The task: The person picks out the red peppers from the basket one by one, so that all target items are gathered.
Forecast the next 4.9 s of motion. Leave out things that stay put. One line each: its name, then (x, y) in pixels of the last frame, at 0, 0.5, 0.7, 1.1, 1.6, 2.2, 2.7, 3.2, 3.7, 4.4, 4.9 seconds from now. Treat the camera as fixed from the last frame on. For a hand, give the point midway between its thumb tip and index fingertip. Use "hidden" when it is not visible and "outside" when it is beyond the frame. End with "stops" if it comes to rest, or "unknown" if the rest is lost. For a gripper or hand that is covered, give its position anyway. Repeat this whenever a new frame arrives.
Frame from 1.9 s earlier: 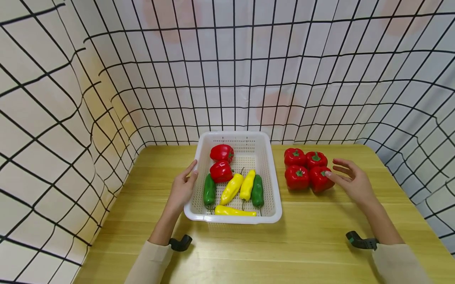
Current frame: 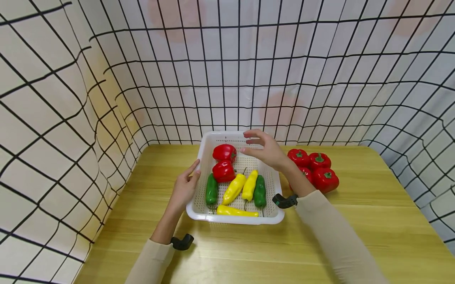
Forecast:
red bell pepper: (223, 172) (223, 172) (223, 172) (223, 172) (223, 171) (224, 172) (227, 171) (234, 163) (238, 158) (256, 158) (278, 166)
right hand: (246, 142) (232, 149) (230, 155) (230, 161) (231, 168) (230, 169) (229, 169) (233, 162) (238, 157) (258, 156) (281, 163)

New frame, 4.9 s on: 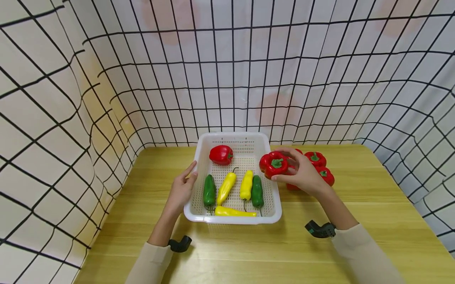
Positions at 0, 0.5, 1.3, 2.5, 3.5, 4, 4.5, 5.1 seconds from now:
red bell pepper: (274, 165) (297, 175) (306, 194) (302, 198) (303, 195) stops
right hand: (277, 162) (299, 172) (308, 192) (306, 196) (304, 172) (279, 152) (252, 144) (235, 142)

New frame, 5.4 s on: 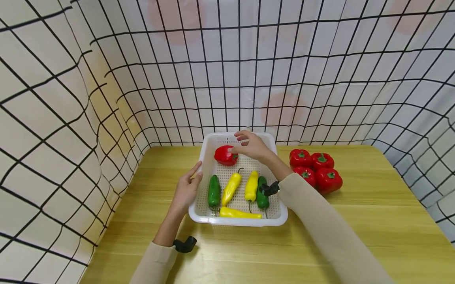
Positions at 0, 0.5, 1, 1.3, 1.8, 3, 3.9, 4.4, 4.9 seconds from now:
red bell pepper: (226, 155) (226, 155) (225, 156) (226, 157) (228, 159) (237, 154) (272, 159) (305, 166) (335, 176)
right hand: (235, 143) (231, 149) (230, 153) (231, 155) (229, 154) (238, 151) (275, 155) (308, 161) (341, 174)

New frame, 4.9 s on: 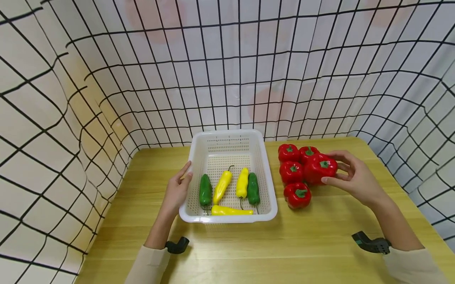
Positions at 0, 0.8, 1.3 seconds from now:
red bell pepper: (320, 169) (326, 187) (323, 192)
right hand: (326, 166) (334, 185) (331, 190)

